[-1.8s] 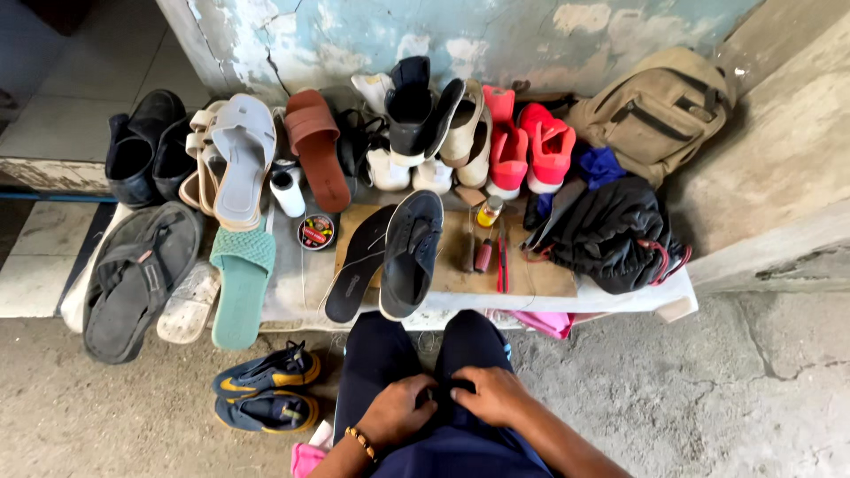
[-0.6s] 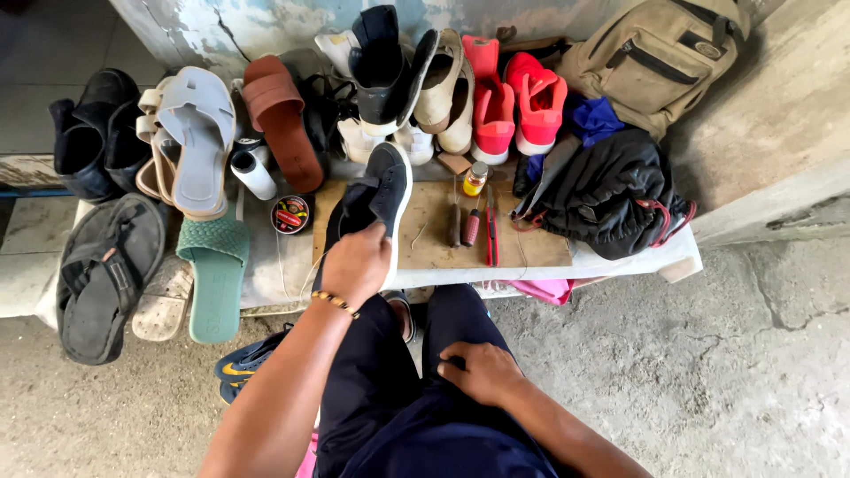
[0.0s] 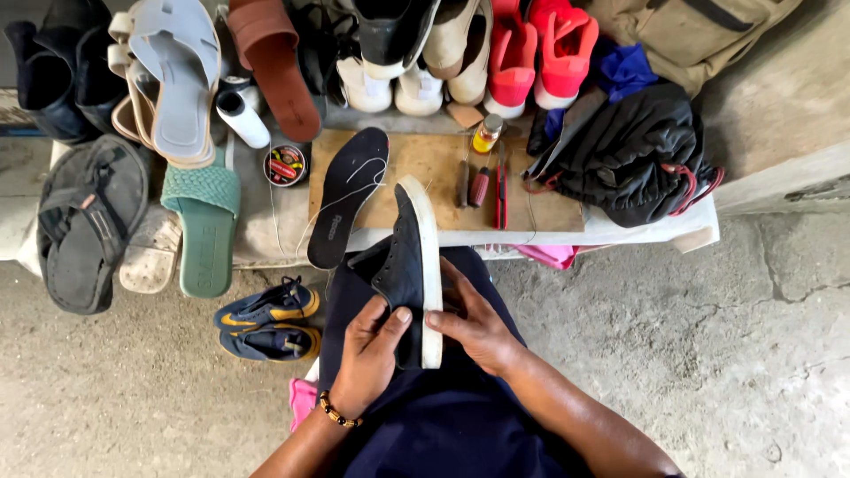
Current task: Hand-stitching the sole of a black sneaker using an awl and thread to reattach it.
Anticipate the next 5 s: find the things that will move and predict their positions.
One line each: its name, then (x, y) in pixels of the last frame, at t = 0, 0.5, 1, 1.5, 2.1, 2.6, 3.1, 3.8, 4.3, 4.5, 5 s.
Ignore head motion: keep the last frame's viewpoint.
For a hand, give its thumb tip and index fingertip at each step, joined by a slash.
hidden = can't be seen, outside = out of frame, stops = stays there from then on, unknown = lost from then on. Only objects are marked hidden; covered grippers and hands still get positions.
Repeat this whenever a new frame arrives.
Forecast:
black sneaker with white sole: (409, 272) (406, 297) (403, 292) (416, 304) (409, 320) (407, 318) (410, 318) (396, 306) stops
length of white thread: (356, 187) (356, 187) (356, 187) (356, 187) (356, 187) (356, 187) (341, 202) (391, 278) (389, 273) (348, 269) (389, 266)
left hand: (403, 308)/(389, 330) (398, 324)/(405, 301) (408, 312)/(408, 304) (424, 343)/(431, 323) (420, 355)/(425, 335) (319, 272)/(322, 271) (295, 228)/(298, 232) (373, 279)/(377, 275) (331, 256)/(341, 250) (406, 290)/(419, 247) (348, 269)/(354, 237)
right hand: (431, 316)/(435, 259) (440, 330)/(453, 277) (437, 325)/(442, 275) (449, 303)/(446, 273) (425, 327)/(434, 292) (432, 322)/(436, 291) (432, 321)/(439, 294) (415, 287)/(412, 277) (445, 282)/(444, 281) (425, 280)/(421, 279) (452, 274)/(450, 273)

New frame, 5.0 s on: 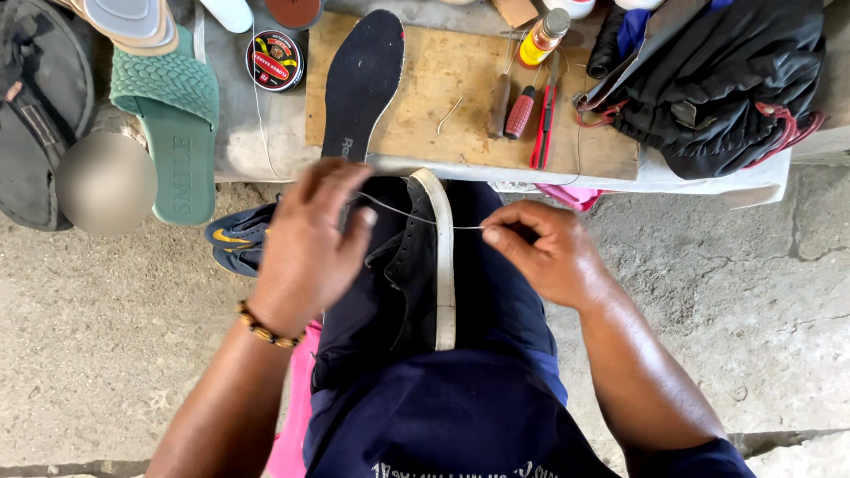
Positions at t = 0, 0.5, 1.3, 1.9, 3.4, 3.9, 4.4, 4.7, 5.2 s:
black sneaker with white sole: (425, 262) (425, 262) (426, 264) (432, 261) (432, 267) (428, 264) (422, 259) (419, 259) (451, 258)
length of white thread: (418, 219) (417, 209) (348, 275) stops
red-handled stitching awl: (519, 112) (519, 112) (500, 189) (484, 248) (494, 265) (494, 266) (499, 261) (495, 264) (514, 242)
left hand: (361, 211)/(370, 170) (338, 208)/(352, 181) (409, 310)/(398, 297) (456, 277)/(452, 260) (411, 276)/(411, 264) (398, 265)/(401, 266) (395, 244)/(422, 265) (390, 250)/(423, 269) (417, 264)/(429, 249)
right hand: (487, 225)/(485, 223) (490, 218)/(489, 215) (501, 126)/(518, 107) (489, 257)/(477, 237) (464, 268)/(464, 246) (463, 273)/(460, 243) (463, 273)/(474, 221) (455, 279)/(466, 221) (464, 256)/(477, 222)

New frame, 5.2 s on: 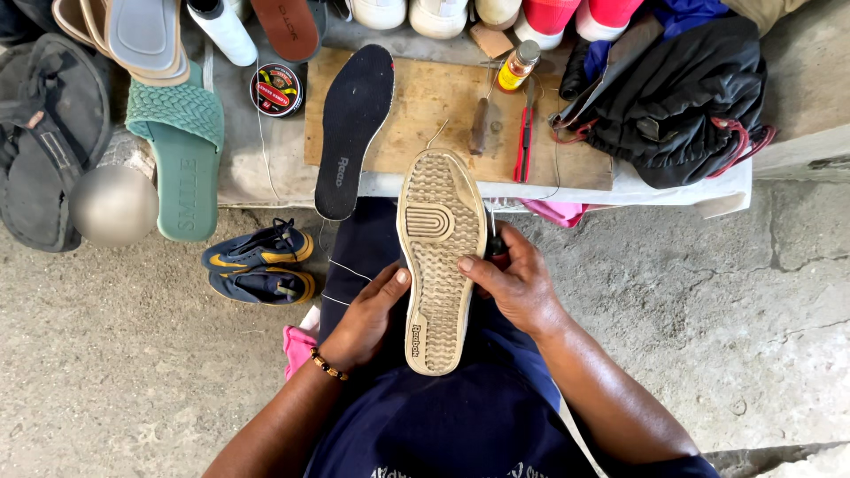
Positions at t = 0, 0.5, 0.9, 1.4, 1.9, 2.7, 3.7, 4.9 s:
black sneaker with white sole: (440, 262) (445, 257) (433, 262) (421, 259) (425, 264) (428, 258) stops
length of white thread: (345, 270) (345, 270) (345, 270) (345, 270) (345, 270) (356, 194) (355, 192) (349, 180)
red-handled stitching awl: (497, 244) (500, 243) (473, 241) (465, 238) (467, 269) (470, 234) (475, 237) (455, 223)
left hand: (408, 270)/(419, 259) (411, 269)/(403, 247) (444, 292)/(403, 232) (432, 297)/(390, 241) (444, 301)/(403, 244) (422, 240)/(427, 215) (429, 237)/(430, 210) (433, 232)/(431, 208)
right hand: (452, 259)/(463, 229) (462, 258)/(469, 227) (436, 253)/(458, 224) (439, 253)/(450, 229) (446, 277)/(453, 263) (465, 240)/(452, 221) (469, 245)/(457, 223) (466, 227)/(449, 218)

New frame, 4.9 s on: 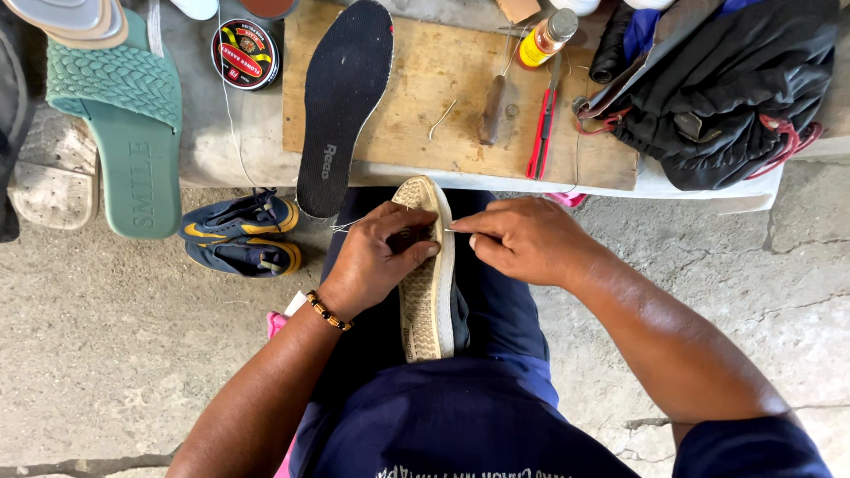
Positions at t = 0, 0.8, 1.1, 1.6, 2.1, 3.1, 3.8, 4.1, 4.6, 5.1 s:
black sneaker with white sole: (430, 271) (428, 267) (427, 267) (427, 266) (429, 271) (436, 287) (430, 274) stops
length of white thread: (343, 227) (341, 226) (341, 226) (341, 226) (344, 226) (419, 236) (353, 225) (354, 225) (389, 193) (354, 222)
left hand: (437, 242)/(435, 213) (441, 245)/(439, 215) (440, 245)/(438, 215) (439, 244)/(437, 216) (437, 247)/(438, 213) (370, 239)/(382, 253) (429, 239)/(438, 228) (416, 243)/(427, 235) (415, 236)/(429, 232) (458, 257)/(444, 194)
right hand: (474, 239)/(455, 225) (469, 243)/(458, 236) (464, 239)/(460, 231) (461, 237)/(457, 229) (460, 240)/(459, 227) (477, 239)/(474, 232) (459, 233)/(465, 221) (457, 224)/(467, 223) (448, 233)/(474, 232) (454, 237)/(457, 226)

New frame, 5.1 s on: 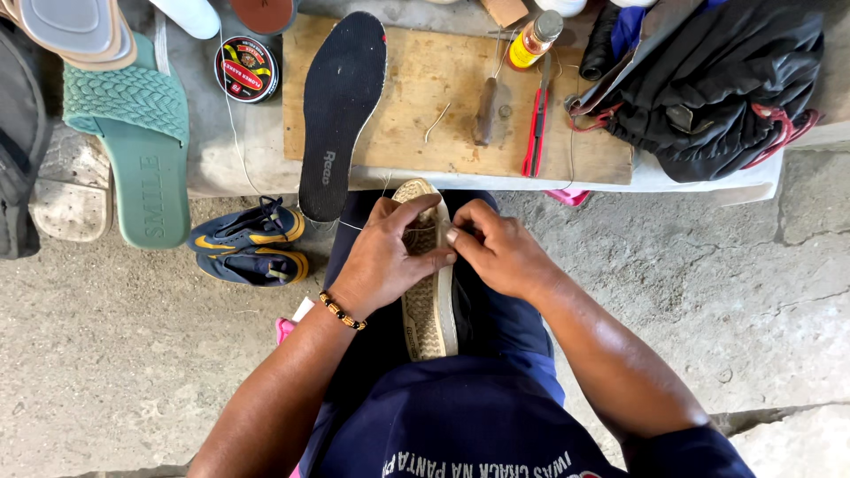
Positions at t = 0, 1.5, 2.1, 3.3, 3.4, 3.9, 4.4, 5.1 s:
length of white thread: (353, 226) (384, 226) (449, 228) (472, 202) stops
red-handled stitching awl: (465, 232) (457, 234) (542, 234) (475, 244) (474, 244) (458, 235) stops
left hand: (455, 255)/(439, 195) (362, 232)/(351, 252) (318, 230)/(304, 212) (439, 251)/(423, 198) (440, 249)/(423, 199) (442, 247)/(428, 197) stops
right hand: (451, 237)/(454, 227) (423, 250)/(436, 193) (521, 248)/(515, 238) (471, 245)/(452, 226) (470, 247)/(451, 229) (469, 241)/(459, 236) (469, 244)/(456, 238) (465, 241)/(470, 240)

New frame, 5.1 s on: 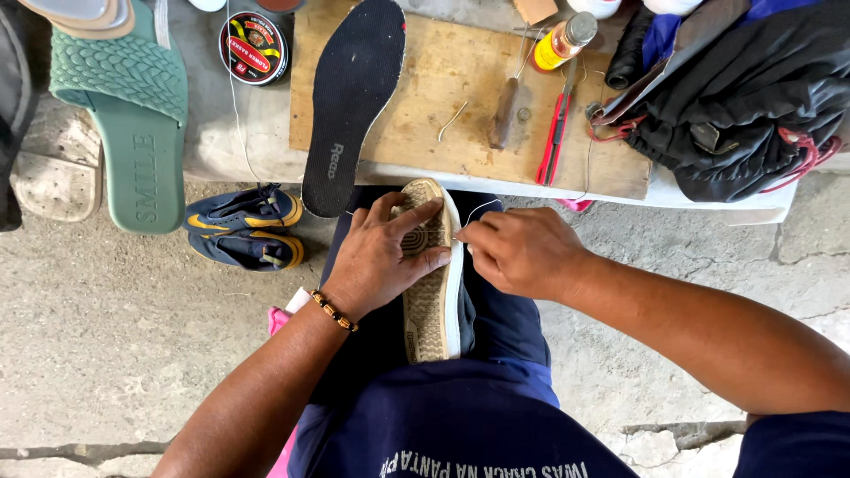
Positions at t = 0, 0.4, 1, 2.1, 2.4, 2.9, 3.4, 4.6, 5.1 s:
length of white thread: (479, 206) (479, 206) (414, 232) (476, 215) (484, 210) (473, 223) (386, 215) (473, 225) (523, 230)
red-handled stitching awl: (464, 240) (473, 239) hidden (491, 234) (478, 244) (510, 232) (477, 245) (492, 237) (619, 284)
left hand: (448, 252)/(442, 197) (448, 251)/(442, 196) (396, 240)/(396, 228) (435, 244)/(443, 219) (467, 265)/(453, 195) (455, 264)/(451, 200) (298, 193)/(313, 167) (404, 250)/(411, 213) (390, 242)/(385, 241)
right hand: (474, 246)/(478, 245) (468, 239)/(469, 234) (470, 241)/(474, 227) (460, 239)/(490, 239) (457, 251)/(471, 236) (497, 230)/(496, 234) (450, 254)/(472, 238) (485, 239)/(479, 222) (626, 277)/(593, 280)

